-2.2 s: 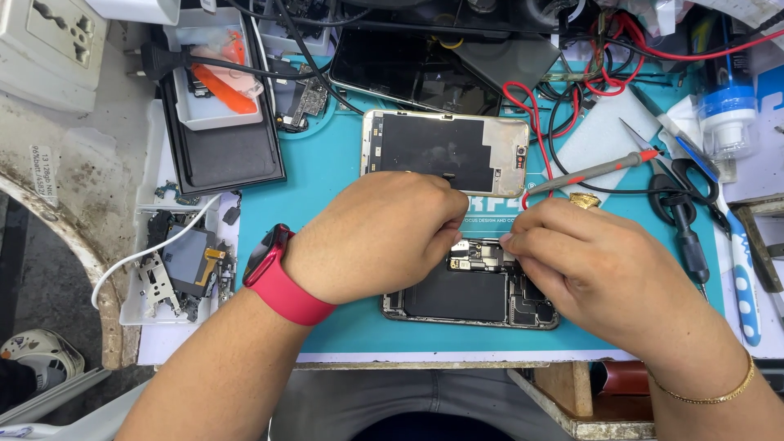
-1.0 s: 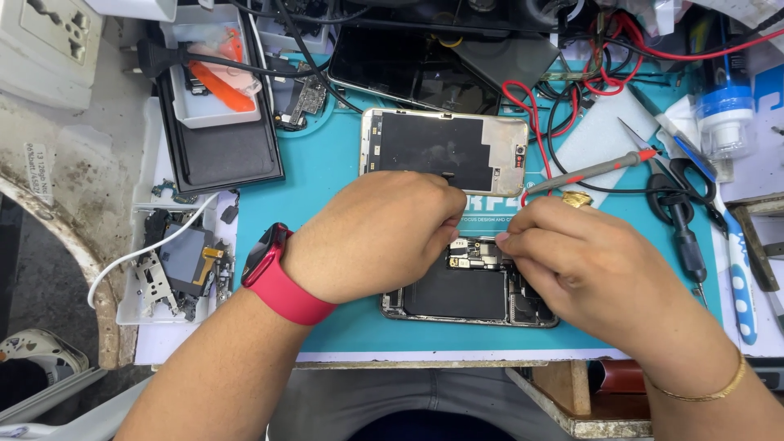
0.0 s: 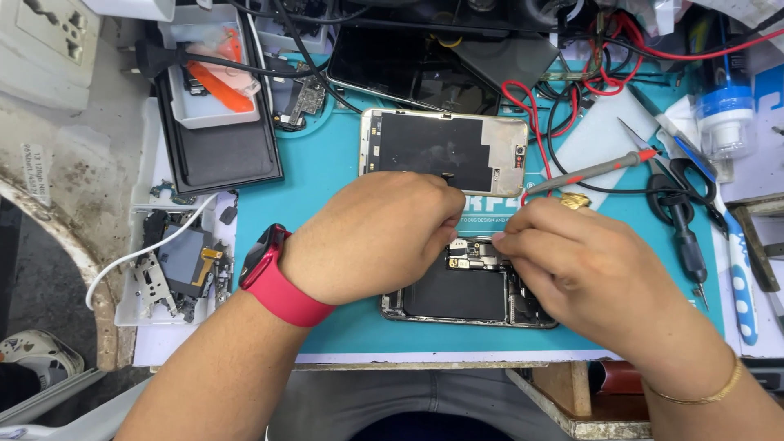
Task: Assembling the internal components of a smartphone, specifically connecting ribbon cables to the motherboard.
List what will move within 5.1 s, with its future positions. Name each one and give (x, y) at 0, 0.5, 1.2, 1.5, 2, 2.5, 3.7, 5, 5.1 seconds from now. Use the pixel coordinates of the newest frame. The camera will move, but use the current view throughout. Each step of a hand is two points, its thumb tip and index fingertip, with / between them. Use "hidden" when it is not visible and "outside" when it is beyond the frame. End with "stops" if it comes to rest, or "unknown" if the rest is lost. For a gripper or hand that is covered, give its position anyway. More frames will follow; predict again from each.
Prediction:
small thin metal strip: (479, 238) (483, 237) (479, 237) (481, 237) (479, 237) (478, 237) (478, 234) (491, 231) (496, 238)
right hand: (511, 244)/(501, 248) (517, 245)/(507, 245) (514, 244)/(504, 245) (516, 242)/(504, 244) (513, 244)/(501, 247) (513, 245)/(500, 246) (508, 249)/(493, 251) (531, 246)/(513, 244) (529, 248)/(520, 243)

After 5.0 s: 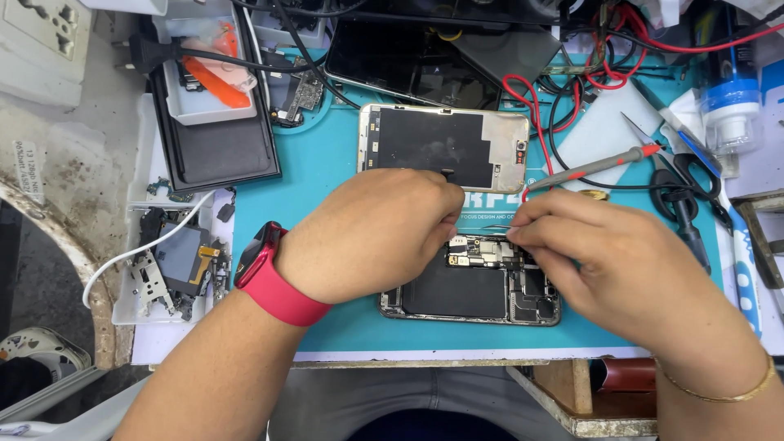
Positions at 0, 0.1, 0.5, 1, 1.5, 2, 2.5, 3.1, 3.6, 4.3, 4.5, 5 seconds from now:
small thin metal strip: (492, 228) (498, 234) (499, 234) (497, 236) (487, 235) (489, 233) (482, 232) (478, 232) (479, 232) (491, 221) (501, 208) (507, 207)
left hand: (448, 220)/(427, 235) (450, 220)/(425, 235) (449, 220)/(425, 235) (449, 220)/(425, 235) (449, 219)/(423, 236) (447, 217)/(423, 236) (448, 218)/(425, 235) (448, 222)/(426, 236) (448, 218)/(425, 235) (447, 220)/(423, 235) (461, 232)/(452, 233) (434, 224)/(453, 238)
right hand: (533, 243)/(515, 240) (532, 245)/(522, 239) (537, 243)/(518, 240) (538, 245)/(518, 244) (525, 241)/(505, 243) (528, 241)/(510, 242) (515, 238)/(497, 242) (510, 239)/(493, 243) (517, 239)/(495, 239) (530, 231)/(510, 226) (542, 221)/(522, 211) (543, 217)/(526, 206)

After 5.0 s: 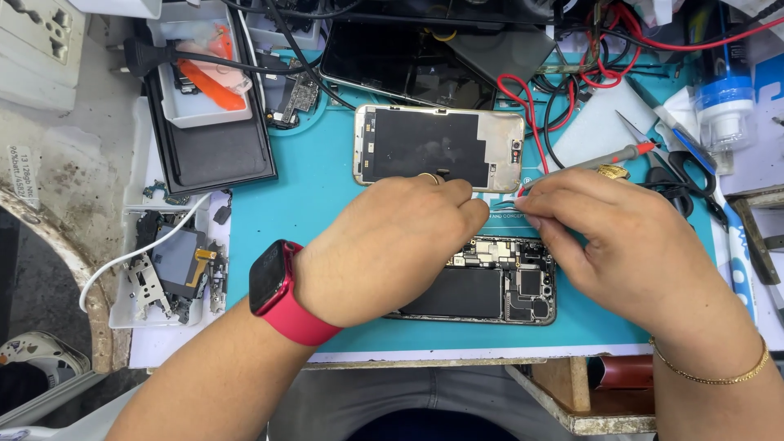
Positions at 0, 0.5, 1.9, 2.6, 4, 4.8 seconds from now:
small thin metal strip: (502, 206) (508, 204) hidden (465, 232) stops
left hand: (430, 224)/(449, 238) (444, 226)/(457, 237) (503, 294)/(511, 288) (421, 216)/(412, 225) (435, 225)/(418, 226) (434, 227)/(418, 225)
right hand: (538, 216)/(521, 205) (540, 215)/(525, 203) (537, 224)/(526, 211) (511, 238)/(495, 239) (498, 237)/(484, 239) (523, 240)/(488, 243)

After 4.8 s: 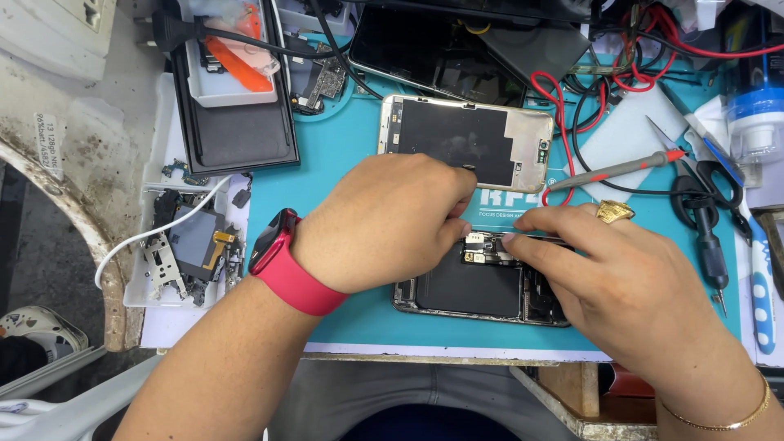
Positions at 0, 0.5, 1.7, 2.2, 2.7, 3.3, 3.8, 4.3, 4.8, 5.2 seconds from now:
small thin metal strip: (492, 233) (504, 234) (518, 229) (501, 228) (511, 228) (516, 232) (525, 235) (513, 232) (506, 231) (494, 230)
right hand: (548, 243)/(513, 243) (559, 250)/(522, 244) (559, 246)/(530, 241) (539, 246)/(517, 238) (550, 243)/(527, 231) (555, 244)/(536, 230) (567, 246)/(542, 235) (554, 240)/(529, 235) (540, 239)/(525, 237) (532, 233)/(512, 238)

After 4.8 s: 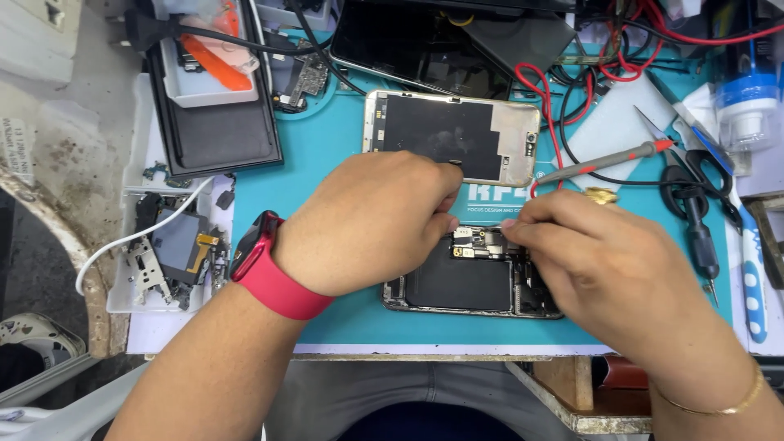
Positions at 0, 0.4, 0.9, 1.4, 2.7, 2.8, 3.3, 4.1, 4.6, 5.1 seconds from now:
small thin metal strip: (492, 225) (481, 225) (473, 223) (469, 224) (476, 224) (489, 220) (477, 225) stops
left hand: (446, 217)/(424, 221) (443, 215)/(423, 220) (441, 210)/(423, 220) (426, 207)/(426, 222) (431, 207)/(428, 222) (428, 206)/(435, 222) (448, 208)/(446, 223) (421, 219)/(450, 224) (410, 213)/(444, 214) (472, 210)/(471, 219)
right hand: (526, 233)/(511, 231) (518, 227)/(499, 232) (507, 227)/(486, 227) (508, 224)/(487, 227) (514, 230)/(496, 228) (526, 228)/(508, 223) (517, 232)/(493, 236) stops

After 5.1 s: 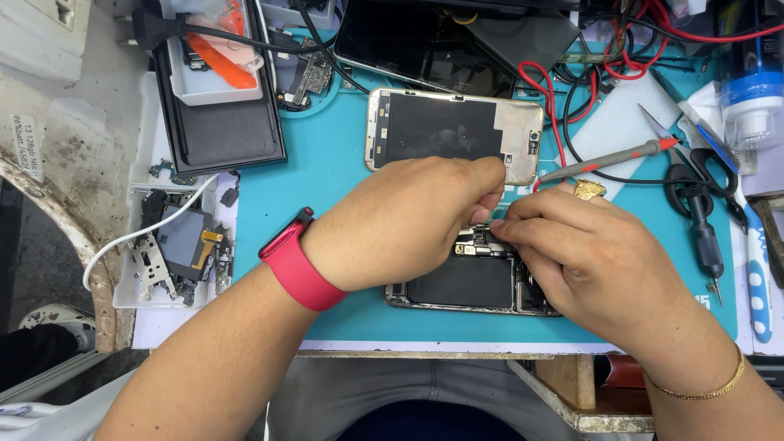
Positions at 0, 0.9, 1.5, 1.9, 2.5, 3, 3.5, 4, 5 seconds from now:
small thin metal strip: (483, 224) (482, 223) (476, 220) (471, 219) stops
left hand: (474, 207)/(473, 215) (480, 193)/(489, 190) (483, 321)/(534, 274) (436, 205)/(427, 212) (418, 176)/(416, 191) (418, 201)/(420, 217) (405, 204)/(424, 218) (397, 206)/(423, 219) (427, 199)/(425, 215)
right hand: (518, 231)/(497, 232) (516, 234)/(498, 232) (511, 238)/(517, 238) (511, 221)/(498, 223) (505, 222)/(490, 226) (512, 219)/(491, 227) stops

